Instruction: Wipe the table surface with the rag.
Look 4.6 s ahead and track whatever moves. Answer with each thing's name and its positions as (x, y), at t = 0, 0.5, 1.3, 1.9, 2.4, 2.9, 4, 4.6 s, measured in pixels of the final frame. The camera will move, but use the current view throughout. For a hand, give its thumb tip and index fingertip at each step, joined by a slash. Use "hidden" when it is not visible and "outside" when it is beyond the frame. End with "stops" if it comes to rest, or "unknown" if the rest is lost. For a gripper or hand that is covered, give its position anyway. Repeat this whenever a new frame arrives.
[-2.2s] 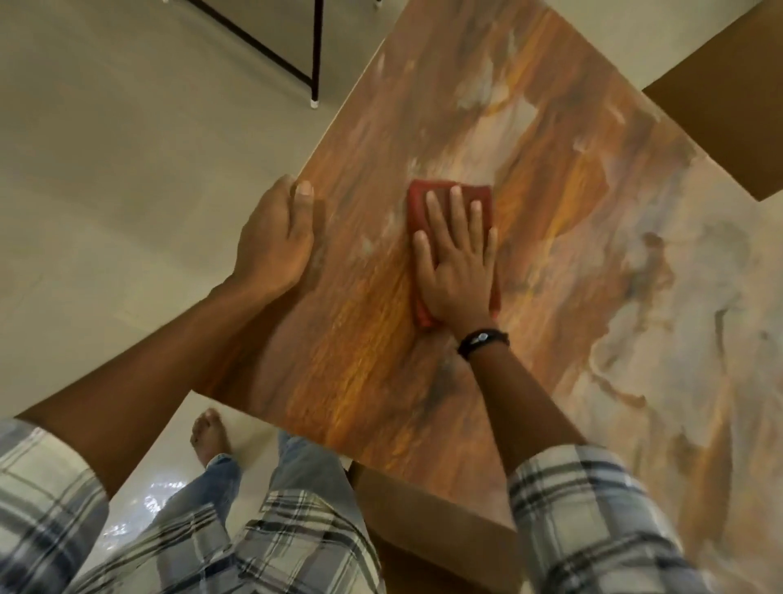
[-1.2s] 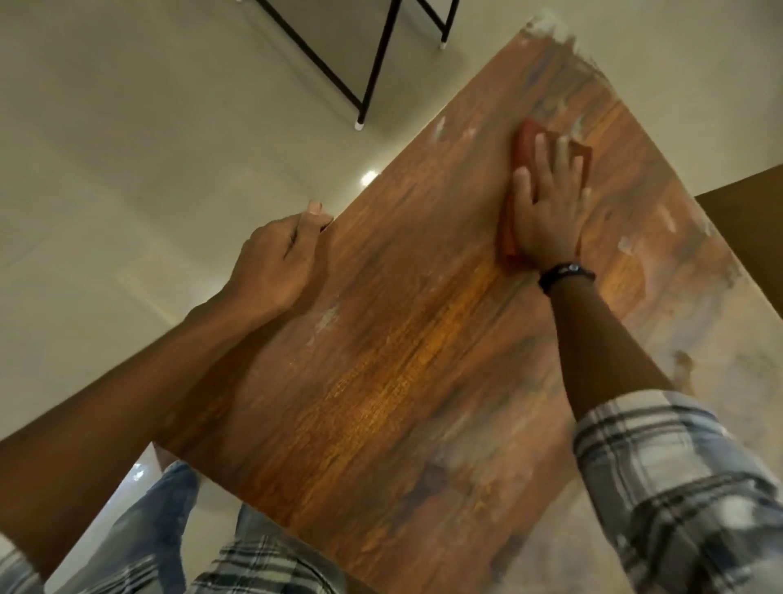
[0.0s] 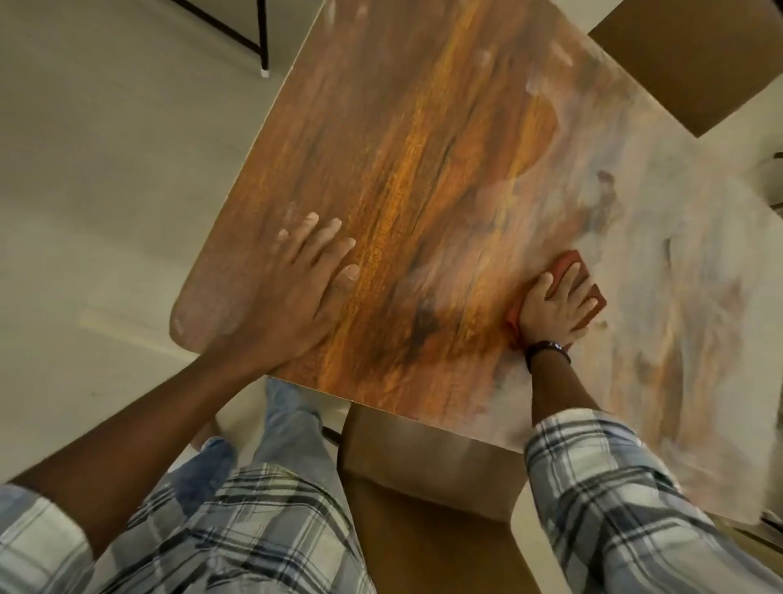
red rag: (557, 300) (475, 269) (545, 172) (442, 47) (533, 12) (369, 16) (429, 136) (284, 342)
left hand: (347, 266)/(348, 241) (383, 222)/(377, 199) (420, 57)/(405, 39) (414, 47)/(386, 6) (401, 29)/(373, 4) (318, 3)/outside (133, 209)/(147, 193) (171, 322)/(187, 285)
right hand: (548, 279)/(576, 271) (448, 256)/(466, 222) (524, 156)/(540, 130) (410, 38)/outside outside (338, 26)/outside (399, 118)/(420, 86) (231, 354)/(254, 297)

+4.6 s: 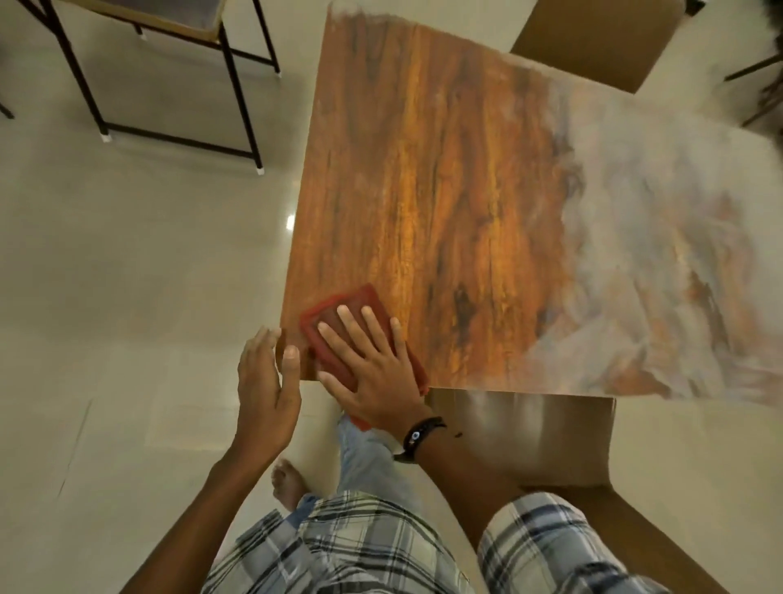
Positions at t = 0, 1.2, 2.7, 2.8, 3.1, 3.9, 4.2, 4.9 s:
red rag: (362, 353) (515, 369) (687, 303) (729, 290) (773, 298) outside (683, 372) outside
left hand: (289, 349)/(282, 329) (410, 466)/(386, 418) (693, 390)/(628, 386) (714, 396)/(648, 391) (716, 407)/(655, 395) (731, 422)/(685, 411) (709, 443)/(664, 434) outside/(764, 347)
right hand: (326, 374)/(330, 326) (511, 383)/(485, 340) (670, 317)/(659, 291) (711, 297)/(700, 270) (749, 297)/(743, 272) outside (679, 389)/(664, 362) outside

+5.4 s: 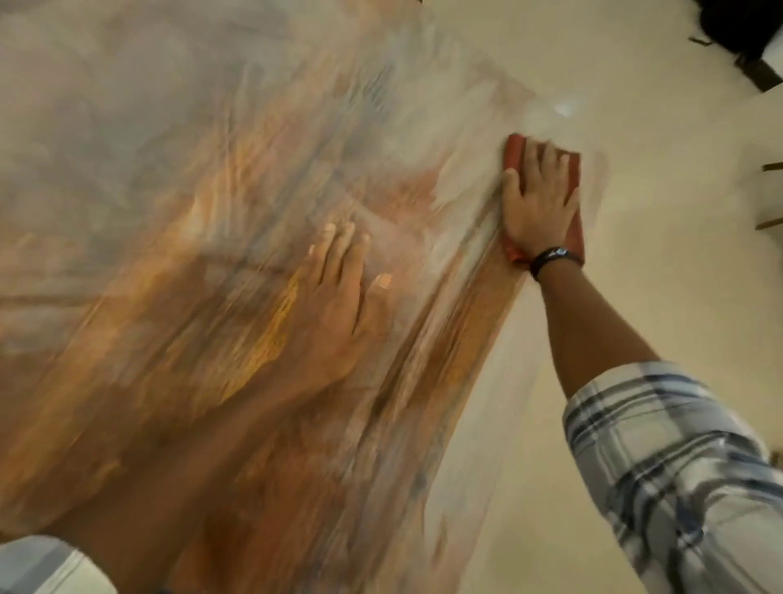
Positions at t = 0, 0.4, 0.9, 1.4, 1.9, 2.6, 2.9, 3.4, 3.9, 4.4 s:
red rag: (543, 202) (499, 199) (487, 225) (475, 252) (551, 295) outside (207, 511) (286, 136) (201, 317) (492, 118)
left hand: (380, 275)/(362, 238) (361, 265)/(346, 231) unknown
right hand: (511, 175)/(533, 146) (463, 170)/(479, 136) unknown

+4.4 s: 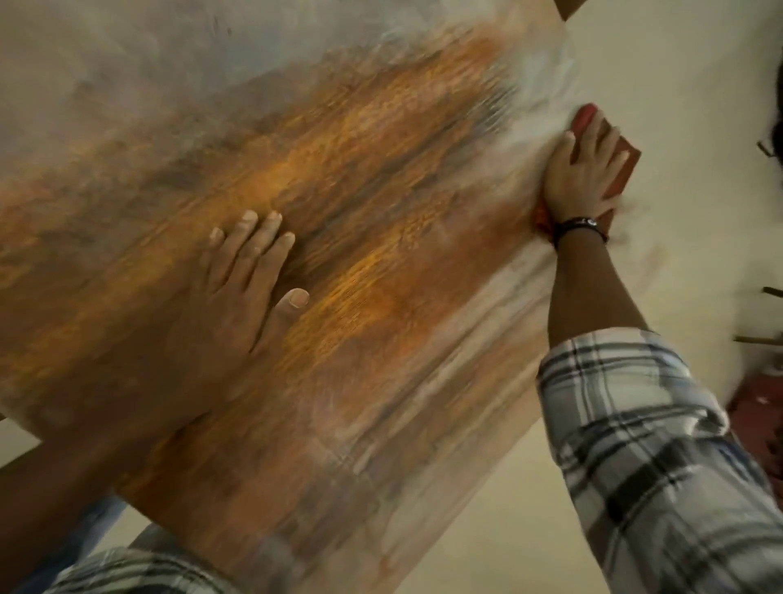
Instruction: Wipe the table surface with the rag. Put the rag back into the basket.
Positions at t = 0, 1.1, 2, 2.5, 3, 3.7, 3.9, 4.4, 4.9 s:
red rag: (589, 175) outside hidden hidden hidden hidden hidden outside outside
left hand: (300, 288)/(287, 232) outside unknown
right hand: (572, 138)/(600, 118) outside unknown

